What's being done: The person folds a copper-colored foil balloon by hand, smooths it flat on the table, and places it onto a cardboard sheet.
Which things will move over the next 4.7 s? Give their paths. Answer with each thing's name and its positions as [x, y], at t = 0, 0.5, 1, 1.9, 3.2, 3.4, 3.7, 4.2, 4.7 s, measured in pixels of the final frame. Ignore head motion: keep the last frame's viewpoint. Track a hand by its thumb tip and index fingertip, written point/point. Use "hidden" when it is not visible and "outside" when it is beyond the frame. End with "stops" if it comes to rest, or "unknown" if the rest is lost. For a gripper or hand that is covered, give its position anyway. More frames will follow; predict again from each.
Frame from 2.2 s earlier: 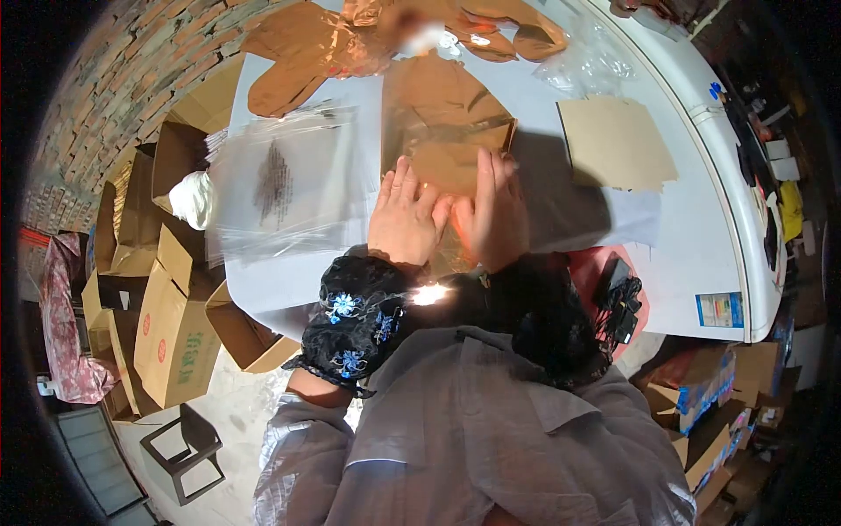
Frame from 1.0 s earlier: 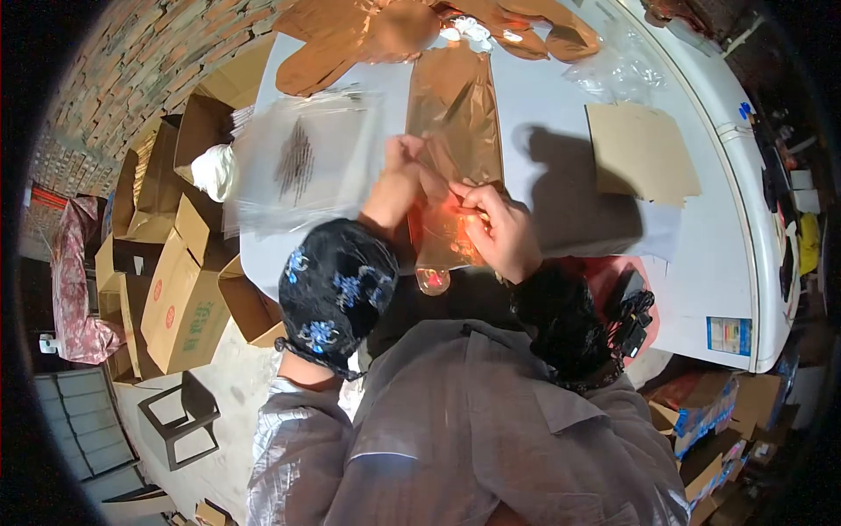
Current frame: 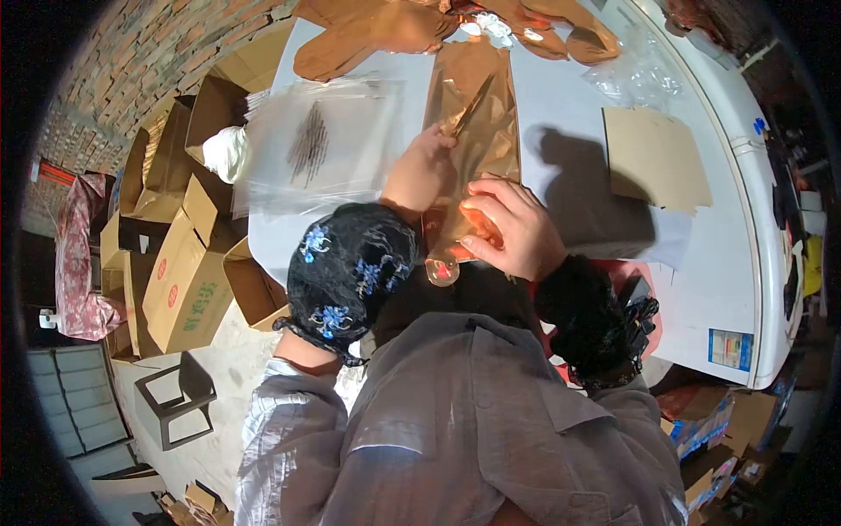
left hand: [438, 159]/[449, 141] [449, 171]/[452, 148] [444, 176]/[455, 146] [444, 176]/[452, 148] [440, 169]/[455, 148] [433, 164]/[451, 143] [426, 186]/[433, 147] unknown
right hand: [474, 239]/[479, 206] [506, 199]/[498, 181] [498, 216]/[495, 179] [541, 138]/[529, 114] [470, 194]/[470, 151] [470, 193]/[471, 150] [469, 192]/[469, 149] [518, 127]/[503, 96] [469, 134]/[461, 93]

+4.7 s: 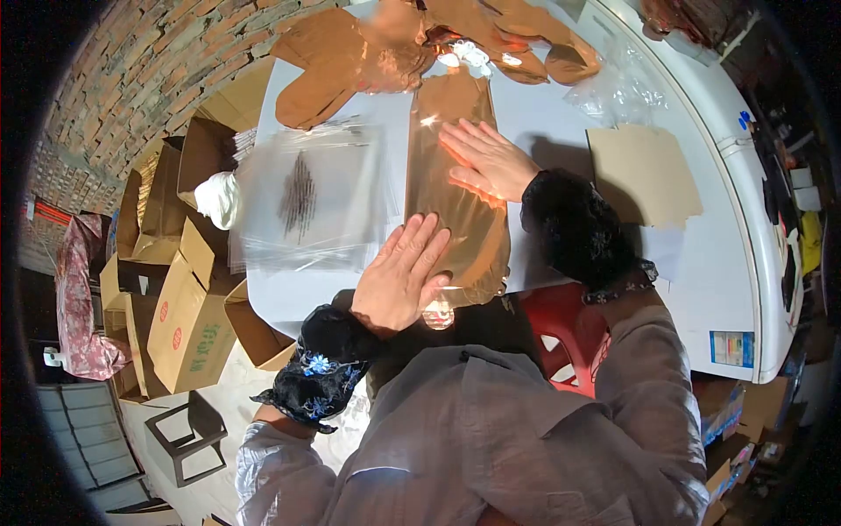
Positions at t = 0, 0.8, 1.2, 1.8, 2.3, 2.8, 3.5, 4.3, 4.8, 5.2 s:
copper foil balloon: [457, 181] [463, 187] [459, 188] [453, 188] [459, 215] [464, 241] [451, 201] [462, 243] [457, 239] [459, 234]
beige cardboard sheet: [643, 175] [643, 175] [643, 180] [582, 126] [442, 170] [443, 173] [440, 142] [442, 170] [444, 166] [444, 163]
right hand: [454, 175]/[443, 134] [496, 180]/[504, 130] [668, 210]/[685, 215] [638, 207]/[626, 211] [499, 193]/[507, 189] [441, 194]/[441, 149] [416, 145]/[413, 106] [436, 178]/[423, 144] [435, 175]/[425, 140] [433, 171]/[423, 137]

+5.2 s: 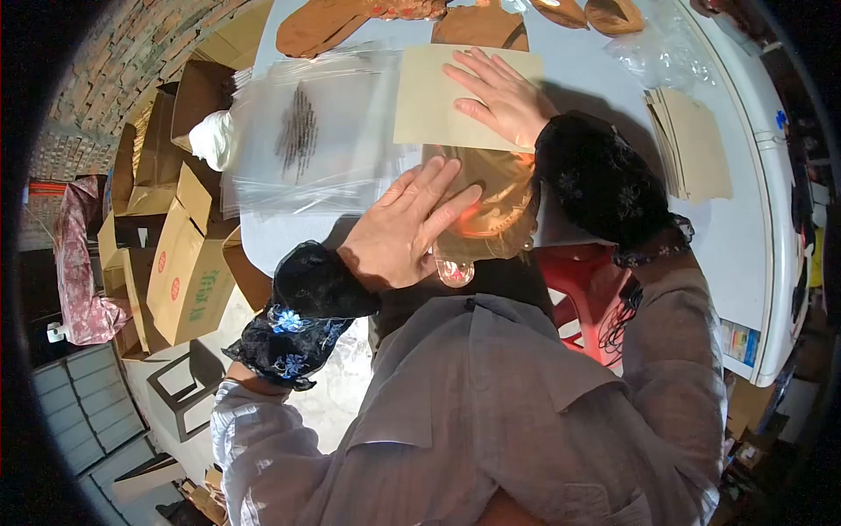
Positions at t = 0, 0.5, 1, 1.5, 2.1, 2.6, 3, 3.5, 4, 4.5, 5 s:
copper foil balloon: [486, 179] [493, 178] [488, 172] [492, 168] [490, 96] [489, 91] [487, 94] [489, 93] [478, 93] [484, 93] [487, 94]
beige cardboard sheet: [468, 99] [471, 97] [472, 94] [473, 91] [430, 71] [430, 66] [427, 61] stops
left hand: [428, 252]/[473, 188] [433, 204]/[465, 163] [425, 170]/[443, 153] [430, 169]/[447, 153] [441, 106]/[440, 107] [439, 104]/[437, 94] [436, 102]/[435, 94] [436, 95]/[432, 88] [440, 105]/[438, 93] [445, 118]/[434, 99] [440, 115]/[429, 96]
right hand: [458, 105]/[447, 67] [461, 105]/[450, 64] [461, 104]/[451, 64] [463, 100]/[451, 61] [473, 100]/[453, 62] [504, 64]/[487, 70] [509, 52]/[490, 29] [517, 29]/[507, 15] [485, 123]/[485, 50] [509, 81]/[505, 40] [528, 77]/[519, 47]

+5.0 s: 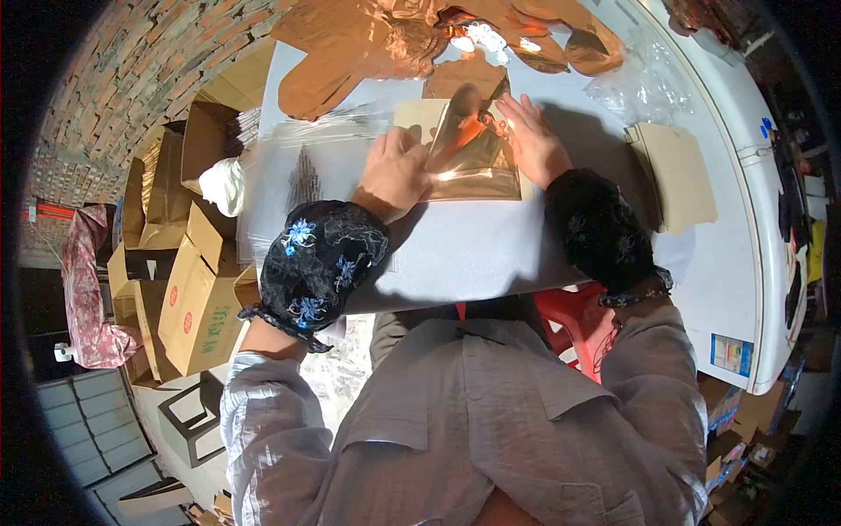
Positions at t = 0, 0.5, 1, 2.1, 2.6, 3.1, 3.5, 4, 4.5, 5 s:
copper foil balloon: [473, 154] [471, 153] [471, 150] [470, 145] [463, 144] [463, 147] [463, 147] [467, 149] [468, 150] [472, 93]
beige cardboard sheet: [418, 121] [416, 118] [413, 116] [412, 115] [407, 144] [408, 143] [409, 138] [413, 140] [521, 71] [472, 165]
left hand: [431, 178]/[420, 159] [432, 180]/[420, 158] [431, 173]/[417, 155] [429, 169]/[429, 110] [488, 234]/[466, 175] [481, 234]/[450, 175] [480, 233]/[451, 174] [480, 232]/[449, 172] [479, 232]/[447, 172] [478, 232]/[453, 185]
right hand: [510, 132]/[501, 104] [515, 130]/[505, 102] [514, 127]/[506, 102] [478, 229]/[464, 177] [486, 226]/[471, 174] [484, 224]/[473, 172] [513, 192]/[508, 147] [507, 105]/[510, 90] [582, 67]/[586, 67] [524, 123]/[526, 120]

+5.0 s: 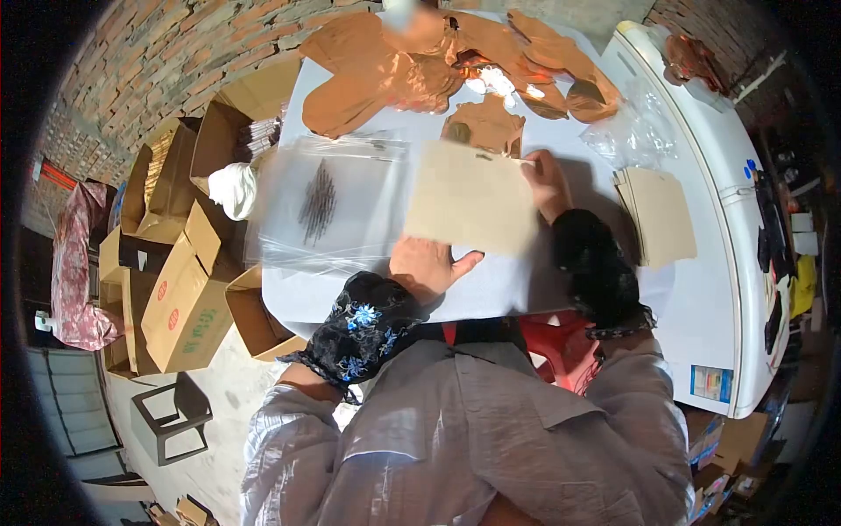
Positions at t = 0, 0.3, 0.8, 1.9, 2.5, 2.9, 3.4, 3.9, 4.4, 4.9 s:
copper foil balloon: [482, 131] [482, 134] [484, 128] [486, 132] [486, 132] [486, 132] [490, 122] [491, 124] [488, 121] [493, 180]
beige cardboard sheet: [474, 197] [468, 201] [467, 189] [467, 196] [469, 197] [472, 197] [472, 196] [470, 197] [471, 203] [461, 211]
left hand: [477, 256]/[458, 212] [479, 254]/[462, 220] [480, 256]/[455, 209] [451, 254]/[434, 212] [431, 263]/[421, 232] [453, 125]/[441, 118] [456, 120]/[451, 121] [468, 138]/[470, 133] [468, 130]/[477, 119] [454, 181]/[465, 176]
right hand: [524, 162]/[526, 160] [513, 167]/[520, 145] [469, 211]/[468, 177] [467, 221]/[464, 185] [466, 226]/[460, 192] [468, 224]/[460, 191] [468, 226]/[460, 189] [466, 227]/[459, 191] [468, 232]/[459, 196] [472, 234]/[468, 203]

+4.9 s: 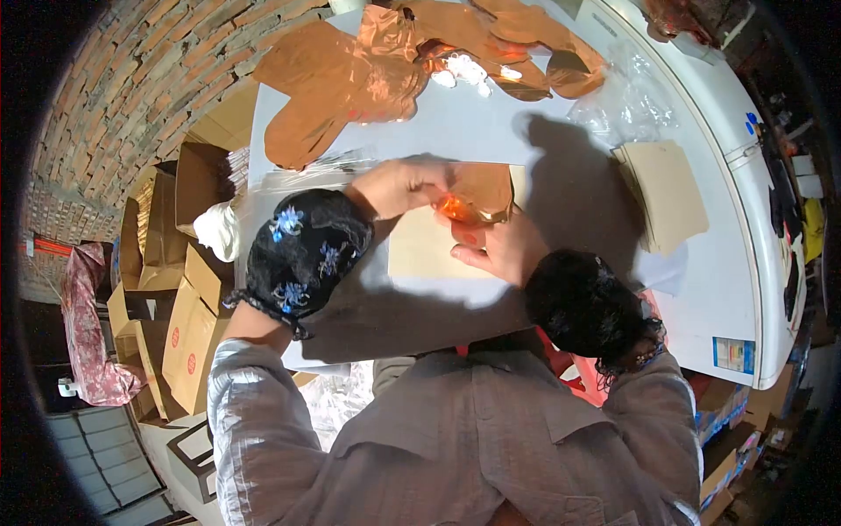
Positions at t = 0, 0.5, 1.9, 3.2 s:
copper foil balloon: [476, 192] [465, 203] [461, 221] [478, 212]
beige cardboard sheet: [447, 229] [446, 242] [447, 253] [449, 251]
left hand: [433, 196]/[445, 189] [441, 245]/[446, 207] [475, 232]/[474, 187] [463, 205]/[459, 165]
right hand: [463, 252]/[453, 219] [458, 253]/[454, 217] [470, 222]/[479, 179] [495, 279]/[516, 220]

